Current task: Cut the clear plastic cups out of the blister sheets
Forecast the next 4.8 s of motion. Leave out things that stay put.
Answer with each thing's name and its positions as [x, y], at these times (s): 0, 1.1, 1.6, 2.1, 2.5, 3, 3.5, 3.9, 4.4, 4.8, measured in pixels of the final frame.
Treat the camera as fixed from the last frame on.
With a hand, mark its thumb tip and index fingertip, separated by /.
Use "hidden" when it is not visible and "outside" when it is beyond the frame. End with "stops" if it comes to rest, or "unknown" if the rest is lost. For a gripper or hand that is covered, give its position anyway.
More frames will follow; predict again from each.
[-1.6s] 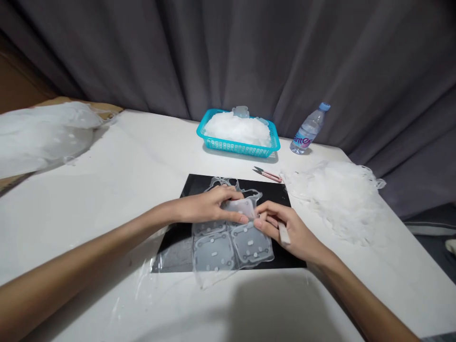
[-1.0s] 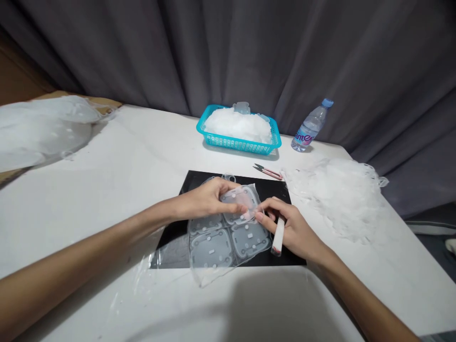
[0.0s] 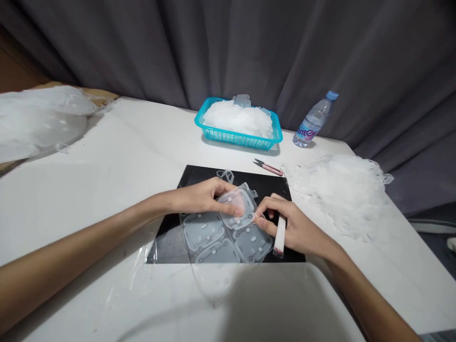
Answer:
white craft knife: [280, 236] [281, 233] [267, 234] [251, 233] [250, 238] [253, 239] [261, 241] [270, 186] [275, 190] [213, 246]
clear plastic blister sheet: [224, 231] [236, 222] [233, 223] [233, 223] [233, 223] [233, 223] [232, 227] [229, 223] [221, 228] [214, 232]
clear plastic cup: [202, 230] hidden [218, 206] [218, 206] [218, 206] [218, 206] [218, 200] [221, 192] [213, 207] [210, 198]
clear plastic cup: [252, 242] [254, 238] [237, 250] stops
clear plastic cup: [217, 254] [216, 249] [194, 250] stops
left hand: [243, 216]/[241, 217] [250, 201]/[241, 189] [218, 237]/[232, 201] [218, 241]/[223, 213] [218, 244]/[221, 215] [218, 243]/[220, 211] [219, 242]/[221, 189] [215, 229]/[214, 193] [202, 197]/[206, 211] [205, 203]/[207, 215]
right hand: [256, 221]/[256, 224] [263, 219]/[277, 235] [228, 229]/[232, 234] [219, 230]/[219, 231] [220, 231]/[217, 234] [222, 233]/[219, 233] [230, 207]/[220, 203] [231, 185]/[231, 193] [230, 199]/[220, 200] [210, 207]/[207, 204]

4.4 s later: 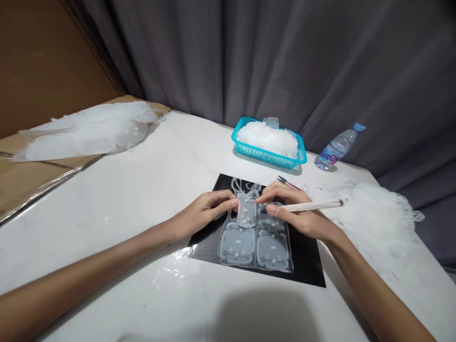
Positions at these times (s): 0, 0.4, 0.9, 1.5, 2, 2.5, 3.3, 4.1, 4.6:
white craft knife: [310, 205] [245, 246] [257, 226] [268, 208] [271, 213] [269, 221] [269, 214] [272, 193] [287, 224]
clear plastic cup: [247, 211] [242, 203] [257, 194] [236, 205] [237, 210] [236, 210] [238, 219] [241, 219] [242, 214]
clear plastic cup: [274, 251] [274, 251] [274, 251] [274, 234] [273, 236] [272, 239] [274, 239] [270, 237] [270, 237]
left hand: [240, 201]/[239, 214] [242, 206]/[240, 217] [237, 195]/[226, 194] [249, 208]/[246, 207] [249, 206]/[247, 211] [249, 203]/[247, 209] [249, 212]/[242, 221] [246, 216]/[246, 220] [244, 215]/[251, 214]
right hand: [267, 206]/[258, 205] [245, 211]/[241, 208] [257, 186]/[257, 190] [258, 203]/[253, 188] [256, 210]/[258, 211] [254, 220]/[254, 215] [252, 206]/[249, 208] [268, 180]/[264, 179] [255, 214]/[258, 215]

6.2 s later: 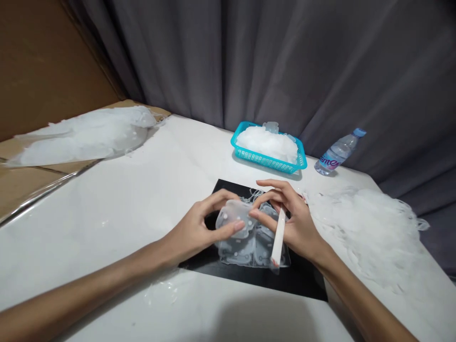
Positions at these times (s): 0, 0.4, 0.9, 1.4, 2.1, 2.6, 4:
white craft knife: [279, 237] [284, 249] hidden hidden [314, 254] [310, 261] [305, 275]
clear plastic blister sheet: [255, 241] [255, 241] [255, 241] [250, 215] [254, 212] stops
clear plastic cup: [236, 219] [243, 222] [291, 144] hidden hidden hidden hidden
clear plastic cup: [268, 249] [268, 249] [268, 249] [263, 235] [268, 227] stops
clear plastic cup: [235, 249] [235, 249] [235, 249] [229, 211] [237, 216] stops
left hand: [245, 220]/[242, 209] [241, 215]/[243, 221] [230, 235]/[237, 204] [243, 254]/[261, 232] [253, 284]/[270, 248] stops
right hand: [251, 214]/[257, 185] [254, 220]/[259, 190] [306, 136]/[300, 135] [314, 143]/[302, 149] [282, 245]/[278, 247] [275, 250]/[272, 251] [273, 251]/[269, 252]

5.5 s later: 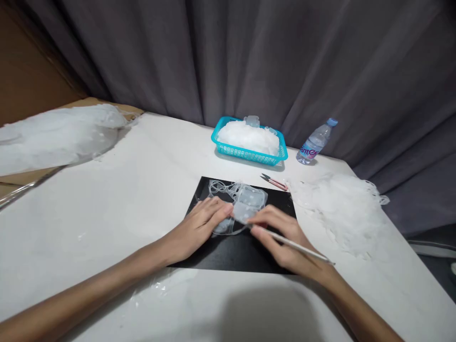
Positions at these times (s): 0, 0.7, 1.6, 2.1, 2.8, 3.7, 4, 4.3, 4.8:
white craft knife: [294, 245] [277, 226] [262, 220] [270, 217] [280, 212] [273, 250] [262, 255] [262, 255] [251, 255]
clear plastic blister sheet: [237, 205] [237, 206] [235, 210] [233, 210] [242, 206] [243, 207] [244, 207] [242, 208] [237, 218]
clear plastic cup: [244, 213] [237, 227] [242, 230] [245, 234] [236, 234] [235, 226] [236, 226] [236, 223] [231, 199]
clear plastic cup: [222, 223] hidden [221, 214] [221, 214] hidden hidden hidden hidden [229, 230]
left hand: [228, 215]/[237, 212] [240, 218]/[236, 220] [236, 231]/[242, 230] [238, 240]/[247, 243] [241, 222]/[237, 222] [233, 208]/[235, 213] [227, 201]/[238, 210] [211, 184]/[242, 205] [236, 204]/[236, 183]
right hand: [254, 231]/[245, 226] [258, 210]/[262, 217] [250, 209]/[252, 199] [246, 216]/[251, 201] [272, 203]/[274, 199] [259, 242]/[265, 244] [245, 253]/[260, 245] [246, 250]/[258, 245] [244, 242]/[250, 242]

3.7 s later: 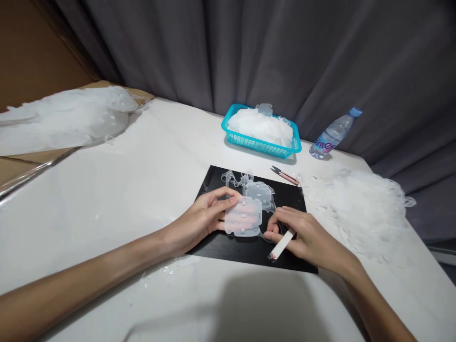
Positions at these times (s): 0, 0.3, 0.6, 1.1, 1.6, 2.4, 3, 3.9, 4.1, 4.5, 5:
white craft knife: [281, 244] [269, 247] [269, 247] [258, 247] [295, 225] [309, 221] [257, 252] [284, 245] [283, 246] [279, 252] [287, 255]
clear plastic blister sheet: [253, 198] [253, 198] [252, 198] [245, 208] [257, 214] [257, 214] [247, 204] stops
clear plastic cup: [243, 217] [244, 216] [245, 213] [239, 188] [272, 199] [274, 201] hidden hidden hidden hidden hidden
left hand: [242, 198]/[243, 203] [236, 190]/[247, 200] [220, 171]/[251, 195] [245, 194]/[245, 173] [271, 199]/[267, 197] [275, 200]/[274, 204] [248, 103]/[244, 103] [220, 277]/[245, 236] stops
right hand: [267, 235]/[273, 237] [252, 245]/[268, 238] [252, 241]/[266, 237] [250, 233]/[257, 234] [282, 201]/[283, 180] [292, 200]/[291, 206] [242, 237]/[252, 235] [251, 234]/[251, 233] [249, 237]/[248, 238] [247, 240]/[242, 241] [254, 239]/[249, 241]

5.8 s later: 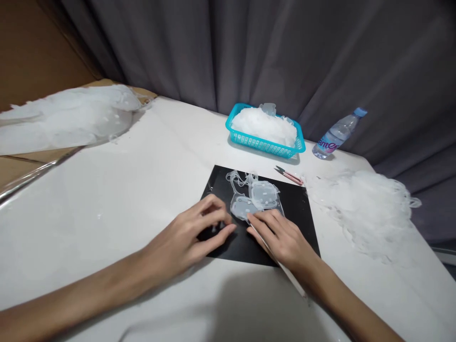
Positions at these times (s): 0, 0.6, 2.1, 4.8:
white craft knife: [281, 264] [280, 264] [281, 206] [373, 202]
clear plastic cup: [244, 208] [239, 210] [257, 247] [232, 223]
left hand: [233, 228]/[236, 231] [242, 221]/[239, 229] [237, 266]/[248, 272] [236, 215]/[229, 204]
right hand: [252, 230]/[243, 216] [257, 221]/[248, 216] [280, 190]/[278, 195] [342, 186]/[334, 179]

